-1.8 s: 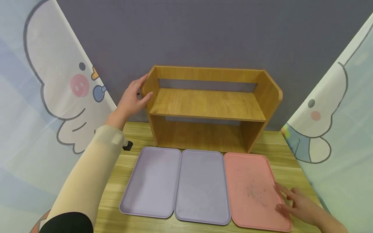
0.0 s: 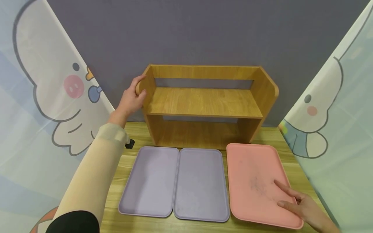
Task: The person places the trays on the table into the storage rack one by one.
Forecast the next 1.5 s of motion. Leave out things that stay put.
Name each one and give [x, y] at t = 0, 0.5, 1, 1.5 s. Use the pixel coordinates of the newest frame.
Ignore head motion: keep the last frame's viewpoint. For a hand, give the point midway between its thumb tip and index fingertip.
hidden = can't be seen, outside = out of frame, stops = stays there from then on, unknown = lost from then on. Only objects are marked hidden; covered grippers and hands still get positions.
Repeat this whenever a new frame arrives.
pink tray: [261, 184] [252, 177] [242, 174] [228, 166]
right hand: [280, 194] [273, 187] [265, 183] [251, 174]

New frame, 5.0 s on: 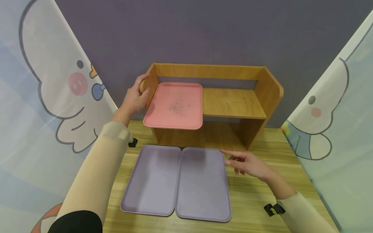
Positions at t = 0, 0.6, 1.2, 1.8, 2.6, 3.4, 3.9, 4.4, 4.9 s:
purple tray: [203, 183] [203, 183] [203, 183] [206, 183] [216, 180] [238, 180] [248, 172] [248, 158] [244, 138]
right hand: [224, 160] [229, 186] [223, 198] [224, 195] [231, 192] [257, 193] [271, 185] [273, 170] [265, 148]

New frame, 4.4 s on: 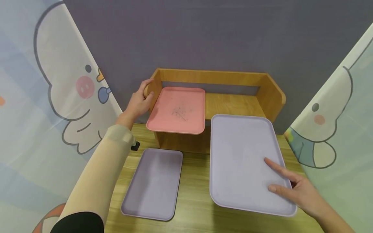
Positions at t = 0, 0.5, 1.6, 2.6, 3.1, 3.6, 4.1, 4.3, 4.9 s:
purple tray: [248, 162] [245, 142] [240, 113] stops
right hand: [273, 176] [266, 153] [261, 120] [275, 126] [278, 150] [233, 174] [198, 189] [186, 193] [165, 201]

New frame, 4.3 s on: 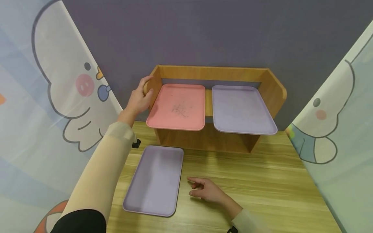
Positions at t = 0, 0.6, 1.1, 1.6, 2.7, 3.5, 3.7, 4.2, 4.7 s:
purple tray: [157, 179] [157, 179] [160, 180] [162, 183] [195, 184] [209, 174] [211, 171] [210, 163] [208, 155]
right hand: [187, 190] [167, 198] [171, 196] [171, 194] [209, 197] [223, 187] [224, 183] [224, 175] [223, 168]

